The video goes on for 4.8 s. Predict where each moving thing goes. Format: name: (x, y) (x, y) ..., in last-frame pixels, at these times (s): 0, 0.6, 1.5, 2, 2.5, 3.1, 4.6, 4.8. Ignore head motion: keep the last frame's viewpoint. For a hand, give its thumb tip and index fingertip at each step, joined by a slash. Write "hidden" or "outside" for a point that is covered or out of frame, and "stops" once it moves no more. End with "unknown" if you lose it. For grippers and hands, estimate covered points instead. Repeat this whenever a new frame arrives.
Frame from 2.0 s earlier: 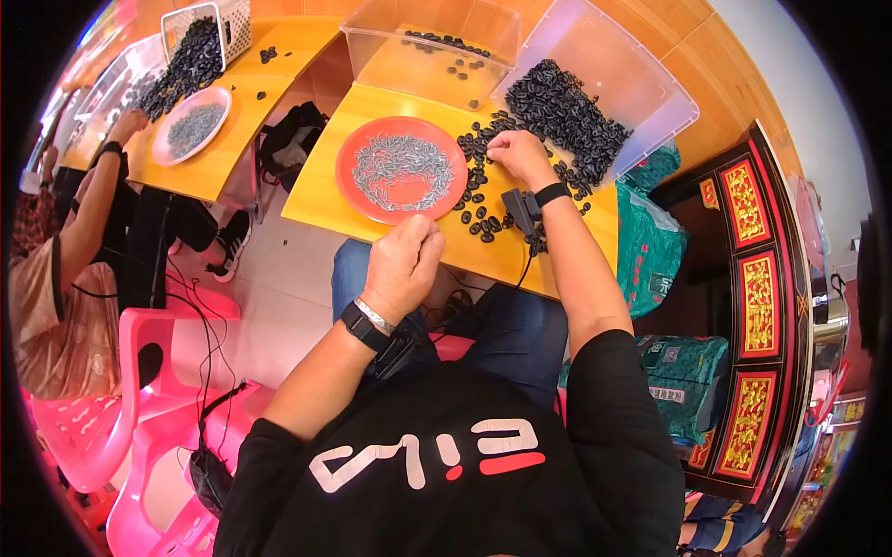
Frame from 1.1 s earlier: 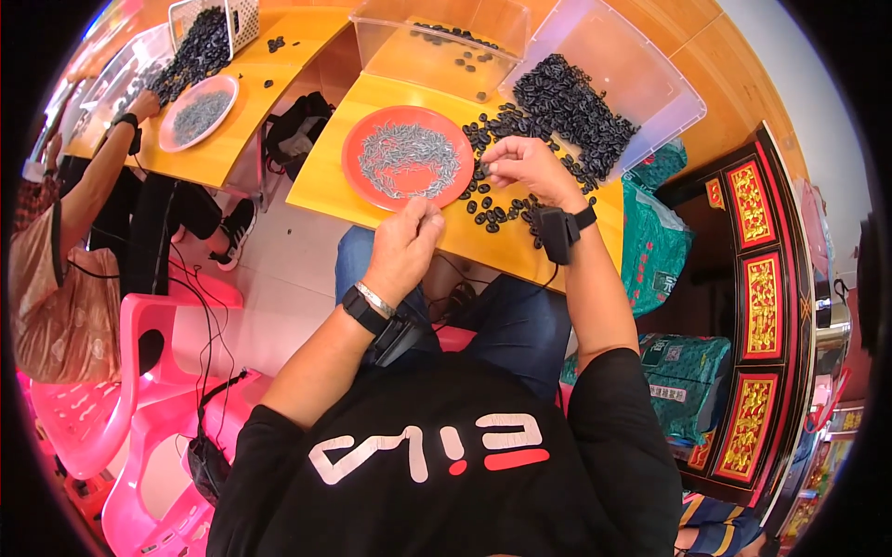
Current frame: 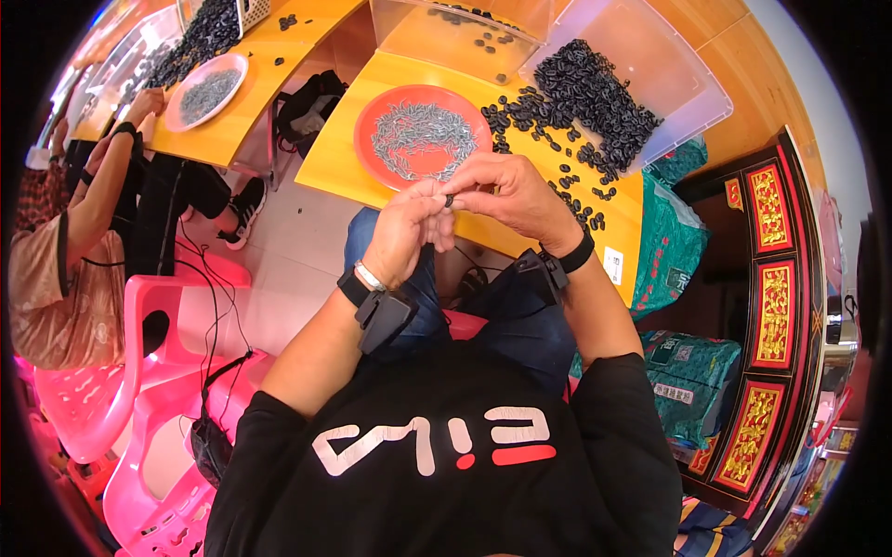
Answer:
small black plastic insert: (449, 201) hidden hidden hidden hidden hidden (441, 188) (435, 182)
left hand: (439, 194)/(447, 204) (443, 196)/(447, 207) (420, 187)/(423, 191) (419, 183)/(421, 190) (415, 182)/(418, 187) (414, 181)/(416, 186) (432, 187)/(438, 193) (431, 187)/(436, 195)
right hand: (460, 204)/(451, 195) (461, 204)/(462, 202) (444, 151)/(442, 143) (444, 152)/(445, 148) (451, 149)/(454, 150) (439, 153)/(438, 150) (444, 175)/(435, 176) (457, 177)/(450, 175)

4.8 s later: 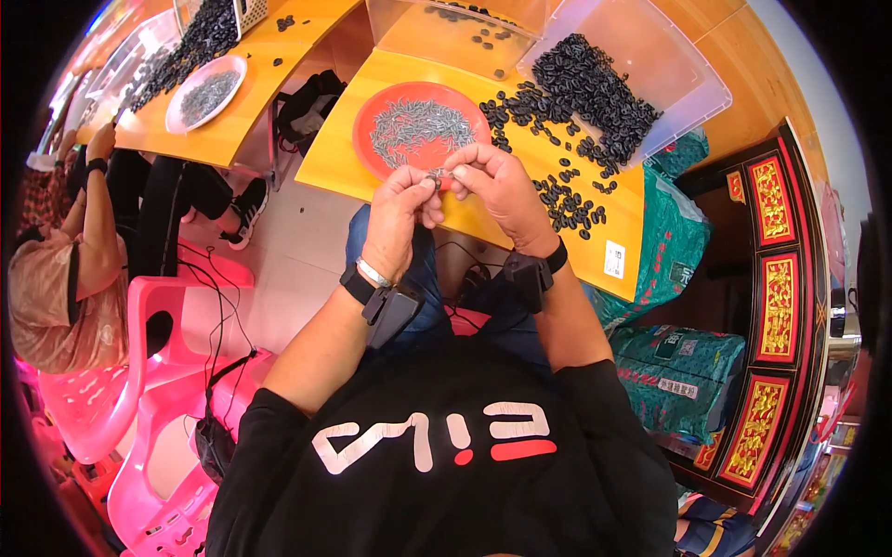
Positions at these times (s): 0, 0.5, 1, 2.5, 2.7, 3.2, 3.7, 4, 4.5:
small black plastic insert: (433, 177) (448, 191) (450, 193) (444, 198) (444, 200) (429, 187) (421, 182) (418, 182) (440, 187)
small silver metal spring: (440, 173) (455, 186) (454, 189) (446, 194) (447, 196) hidden hidden hidden hidden
left hand: (430, 182)/(434, 190) (443, 193)/(445, 199) (446, 197)/(447, 203) (445, 201)/(446, 211) (446, 202)/(446, 213) (428, 189)/(429, 198) (416, 183)/(418, 189) (415, 185)/(417, 190) (436, 192)/(436, 193)
right hand: (456, 172)/(448, 170) (467, 178)/(461, 167) (462, 186)/(456, 173) (462, 192)/(456, 185) (462, 194)/(457, 187) (531, 162)/(529, 153) (561, 159)/(555, 152) (550, 159)/(552, 158) (596, 163)/(588, 152)

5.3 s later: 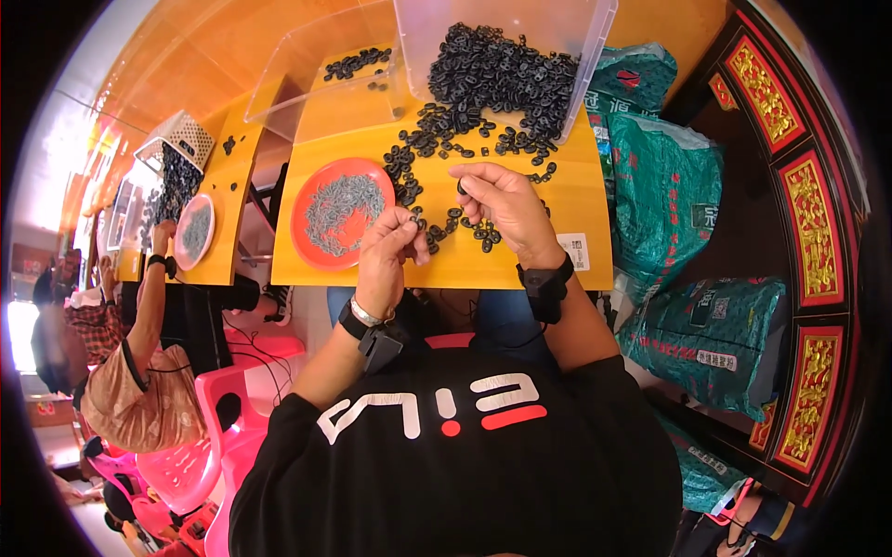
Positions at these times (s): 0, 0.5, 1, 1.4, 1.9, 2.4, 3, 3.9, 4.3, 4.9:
small black plastic insert: (415, 219) (412, 223) (409, 223) (408, 227) (407, 232) (401, 234) hidden hidden hidden hidden
black oval plastic shell: (461, 187) (445, 198) (426, 216) (425, 216) (420, 220) (417, 223) (416, 225) (411, 225) stops
left hand: (409, 222)/(413, 224) (408, 226)/(414, 229) (405, 225)/(410, 228) (402, 231)/(407, 234) (403, 236)/(407, 242) stops
right hand: (468, 179)/(452, 183) (448, 209)/(434, 191) (434, 228)/(420, 207) (436, 218)/(421, 206) (432, 221)/(419, 213) (429, 223)/(414, 216) (424, 224)/(411, 216) (420, 227)/(408, 218) stops

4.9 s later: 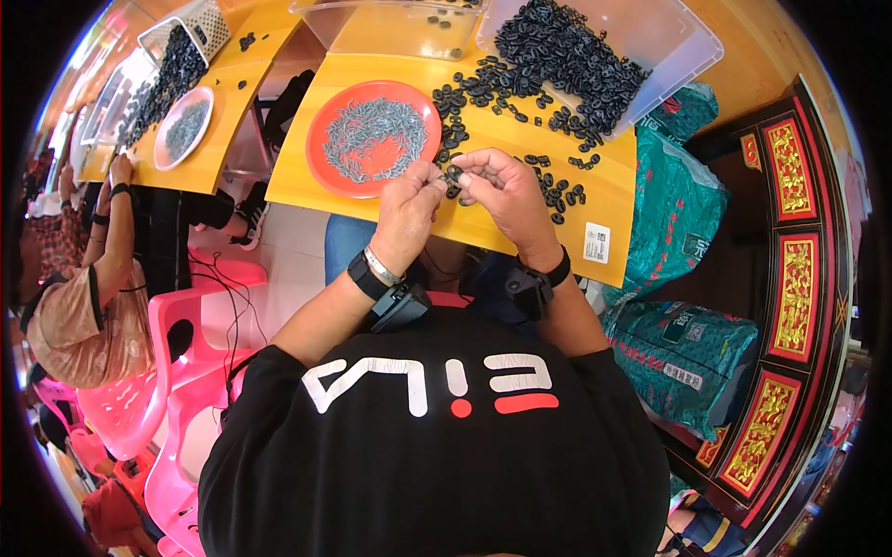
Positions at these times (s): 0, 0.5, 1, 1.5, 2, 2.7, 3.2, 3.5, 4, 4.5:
left hand: (440, 183)/(441, 191) (438, 181)/(441, 189) (427, 175)/(435, 179) (436, 181)/(443, 181) (433, 179)/(437, 177) (427, 175)/(438, 176) (429, 173)/(439, 172) (418, 170)/(426, 172) (426, 177)/(432, 177) (418, 167)/(423, 169)
right hand: (464, 179)/(455, 166) (469, 173)/(457, 164) (478, 169)/(464, 156) (466, 174)/(454, 165) (458, 175)/(448, 169) (454, 177)/(446, 176) (452, 180)/(450, 180) (451, 185)/(448, 169) (460, 185)/(452, 178) (446, 186)/(441, 171)

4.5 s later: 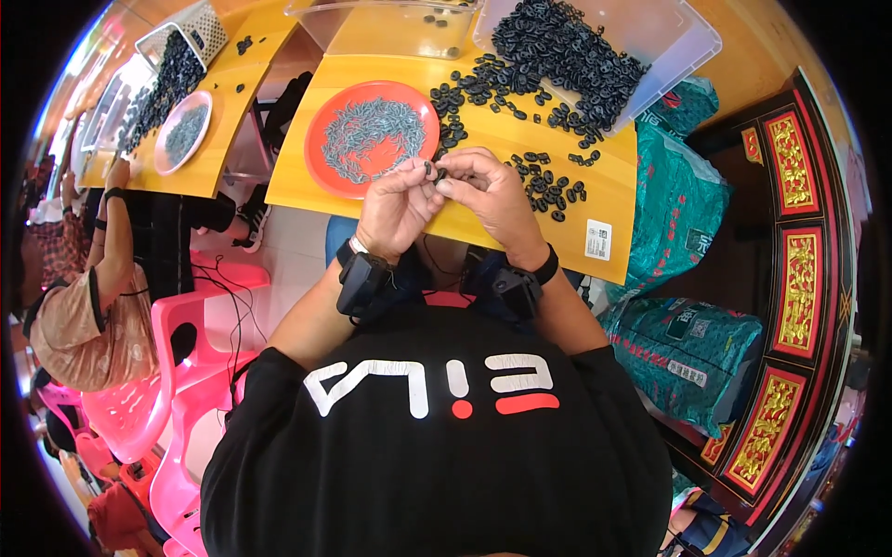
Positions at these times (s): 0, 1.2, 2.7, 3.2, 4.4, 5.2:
left hand: (416, 167)/(421, 169) (435, 182)/(437, 188) (434, 183)/(435, 190) (445, 191)/(441, 170) (438, 188)/(434, 167) (434, 190)/(433, 175)
right hand: (445, 185)/(439, 170) (464, 170)/(459, 164) (447, 187)/(448, 166) (459, 187)/(452, 171) (452, 189)/(441, 164) (449, 189)/(439, 174)

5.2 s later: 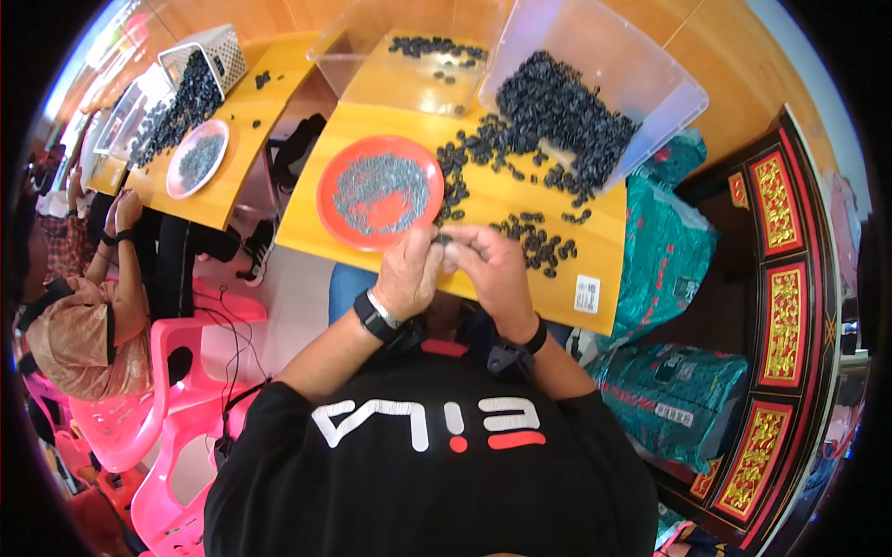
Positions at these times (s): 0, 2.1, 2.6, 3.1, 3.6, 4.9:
left hand: (438, 247)/(438, 234) (438, 235)/(438, 235) (441, 236)/(439, 234) (437, 227)/(443, 235) stops
right hand: (452, 248)/(443, 233) (512, 169)/(513, 165) (497, 183)/(498, 177) (446, 220)/(440, 212) (450, 230)/(442, 225) (444, 235)/(441, 233)

